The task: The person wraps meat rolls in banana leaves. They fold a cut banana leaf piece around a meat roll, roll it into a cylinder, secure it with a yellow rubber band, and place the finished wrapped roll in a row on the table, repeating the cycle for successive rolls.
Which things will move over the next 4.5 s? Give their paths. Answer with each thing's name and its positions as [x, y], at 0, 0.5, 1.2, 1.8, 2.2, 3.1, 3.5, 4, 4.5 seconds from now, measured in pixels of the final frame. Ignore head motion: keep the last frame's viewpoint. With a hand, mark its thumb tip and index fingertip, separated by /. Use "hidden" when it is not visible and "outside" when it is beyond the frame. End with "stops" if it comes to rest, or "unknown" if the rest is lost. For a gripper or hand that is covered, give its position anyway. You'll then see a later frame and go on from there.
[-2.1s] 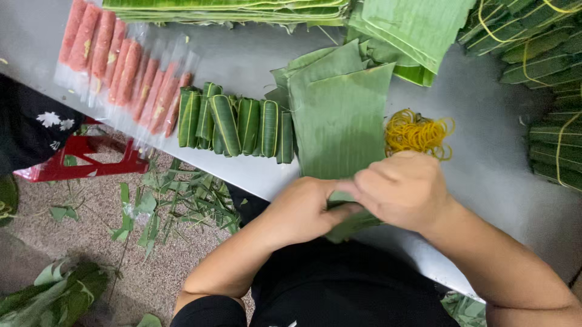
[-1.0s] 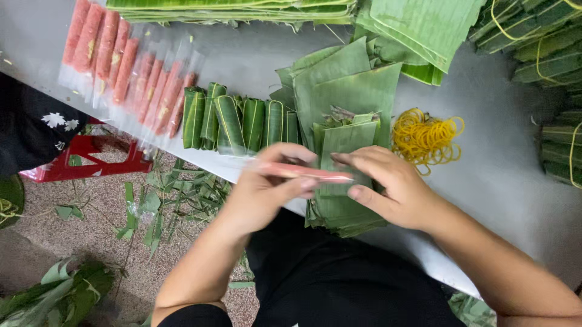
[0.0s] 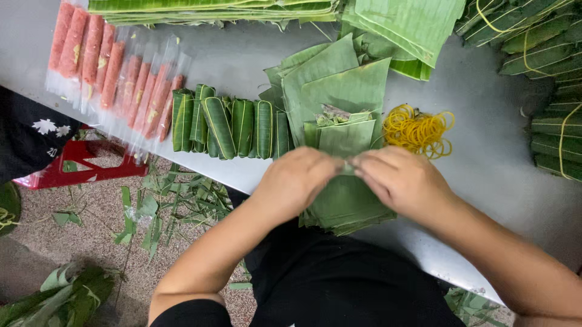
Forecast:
bunch of small banana leaf pieces: [344, 144] [342, 132] [337, 156] [345, 151] [345, 149] hidden hidden hidden hidden
banana leaf wrapper sheet: [344, 98] [344, 98] [344, 113] [343, 114] [340, 111] [335, 102] [335, 139] [331, 150] [342, 167]
left hand: [335, 176]/[340, 160] [331, 152]/[331, 135] [330, 216]/[337, 191] [339, 168]/[343, 156] [339, 169]/[339, 151] [328, 124]/[324, 87] [345, 159]/[336, 121] [345, 174]/[332, 134] [349, 198]/[342, 146]
right hand: [353, 176]/[352, 164] [355, 151]/[348, 141] [359, 183]/[348, 162] [358, 171]/[356, 158] [354, 176]/[352, 150] [350, 123]/[344, 96] [361, 145]/[350, 106] [345, 197]/[333, 160] [349, 194]/[341, 151]

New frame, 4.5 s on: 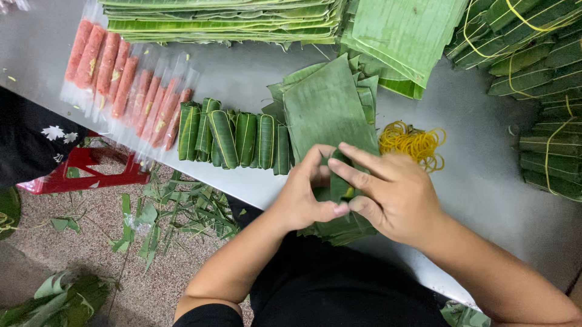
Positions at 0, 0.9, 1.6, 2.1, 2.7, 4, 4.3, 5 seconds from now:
banana leaf wrapper sheet: [340, 179] [345, 186] [358, 207] [357, 198] [333, 169] [318, 226] [238, 138] hidden
yellow rubber band: hidden hidden hidden [403, 163] [335, 191] [323, 223] hidden hidden
left hand: [347, 210]/[341, 159] [348, 230]/[341, 161] [360, 236]/[356, 171] [357, 241]/[358, 159] [340, 208]/[323, 134] [311, 267]/[325, 180] [250, 182]/[253, 131] [228, 144]/[246, 89]
right hand: [346, 206]/[340, 164] [367, 198]/[363, 159] [393, 158]/[389, 145] [398, 164]/[400, 158] [355, 219]/[359, 216] [350, 179]/[330, 185] [333, 62]/[336, 78] [341, 73]/[339, 74]

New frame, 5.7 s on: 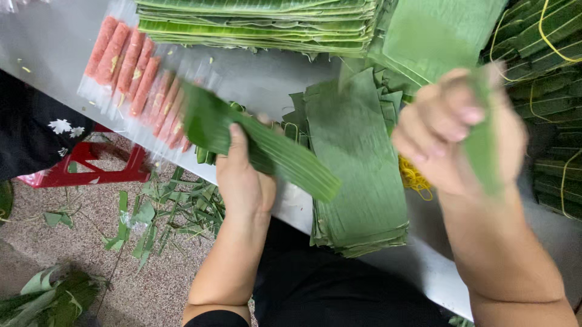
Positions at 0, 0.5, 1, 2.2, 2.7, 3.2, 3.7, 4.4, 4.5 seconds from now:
bunch of narrow banana leaf strips: [259, 144] [252, 149] [283, 142] [238, 80] [78, 120] [183, 102] [254, 90] [364, 207] [366, 210]
large light green banana leaf sheet: [441, 36] [441, 36] [355, 19] [374, 109] [312, 114] [195, 133] [362, 107] stops
left hand: [246, 127]/[256, 113] [276, 160]/[274, 126] [252, 125]/[292, 103] [315, 139]/[314, 116] [269, 141]/[254, 124] [203, 123]/[198, 99] [288, 148]/[286, 128] [369, 193]/[376, 185] [374, 205]/[380, 194]

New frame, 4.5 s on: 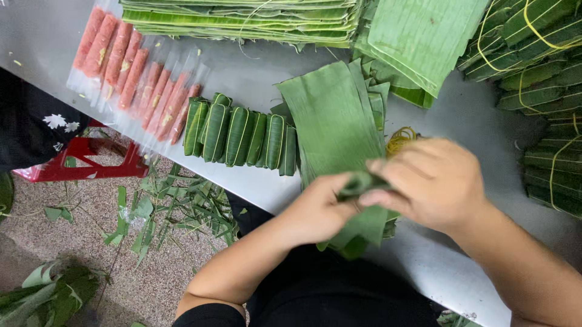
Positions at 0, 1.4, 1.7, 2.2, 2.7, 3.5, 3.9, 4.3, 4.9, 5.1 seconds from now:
pink meat roll in clear plastic: [172, 112] [175, 105] [165, 126] [344, 192] [343, 186] [325, 161] hidden hidden hidden hidden
bunch of narrow banana leaf strips: [359, 204] [353, 175] [353, 177] [347, 176] [348, 173] [344, 151] [343, 177] [345, 175] [350, 172] [353, 168]
large light green banana leaf sheet: [335, 127] [335, 127] [335, 127] [335, 127] [335, 127] [351, 113] [351, 128] [348, 129] [352, 132] [353, 131]
left hand: [366, 199]/[373, 189] [179, 115]/[169, 108] [177, 127]/[174, 116] [316, 189]/[319, 189] [335, 212]/[339, 191] [340, 246]/[343, 228] [333, 215]/[341, 202] [334, 216]/[338, 197] [337, 209]/[341, 190] [336, 199]/[345, 174]
right hand: [370, 206]/[377, 178] [345, 209]/[334, 193] [341, 216]/[337, 185] [375, 196]/[378, 200] [359, 213]/[355, 189] [360, 181]/[354, 162] [357, 218]/[356, 197] [354, 216]/[354, 192] [356, 213]/[355, 191] [358, 208]/[352, 190]

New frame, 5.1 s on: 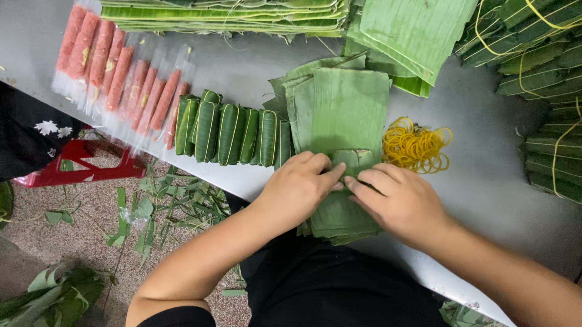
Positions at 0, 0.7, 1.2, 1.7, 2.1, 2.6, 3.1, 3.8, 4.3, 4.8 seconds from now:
large light green banana leaf sheet: [349, 123] [349, 111] [341, 119] [339, 138] [335, 167] [357, 186] [351, 213] [354, 222] [370, 209] [365, 212]
left hand: [335, 192]/[343, 167] [336, 155]/[340, 135] [338, 146]/[335, 124] [341, 152]/[333, 116] [339, 184]/[343, 155] [343, 228]/[349, 150] [354, 211]/[361, 177] [348, 216]/[376, 192] [348, 231]/[373, 182] [367, 245]/[361, 175]
right hand: [357, 201]/[350, 183] [355, 157]/[356, 134] [363, 147]/[352, 127] [357, 148]/[356, 111] [352, 191]/[355, 149] [356, 218]/[359, 167] [347, 226]/[347, 184] [349, 225]/[348, 198] [383, 187]/[369, 181] [407, 142]/[407, 131]

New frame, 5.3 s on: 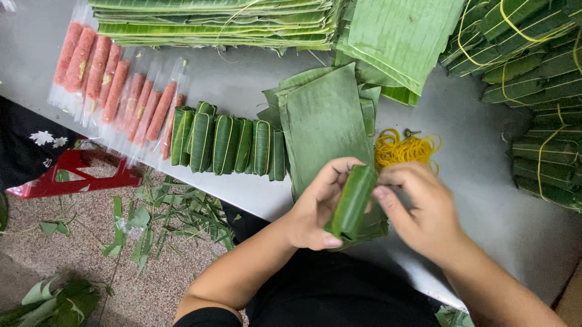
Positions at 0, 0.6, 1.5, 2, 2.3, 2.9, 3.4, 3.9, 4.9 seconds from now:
large light green banana leaf sheet: [352, 203] [340, 183] [347, 187] [308, 232] [260, 141] [257, 128] hidden hidden hidden
yellow rubber band: [376, 182] [347, 212] [340, 188] [315, 227] hidden hidden hidden hidden hidden
narrow banana leaf strip: hidden hidden hidden hidden hidden [204, 141] [273, 149] [250, 136] [297, 168]
pale banana leaf strip: hidden hidden hidden hidden hidden hidden hidden [209, 10] [287, 145]
large dark green banana leaf sheet: hidden hidden hidden [412, 26] [412, 26] [412, 26] [412, 26] [412, 26] [462, 50]
left hand: [339, 243]/[362, 166] [344, 221]/[331, 147] [357, 223]/[329, 152] [300, 273]/[312, 189] [259, 186]/[265, 143] [193, 133]/[216, 123] [308, 179]/[311, 155] [192, 148]/[261, 104] [307, 213]/[312, 193]
right hand: [383, 192]/[384, 187] [353, 229]/[359, 226] [360, 220]/[340, 194] [339, 182]/[333, 196] unknown

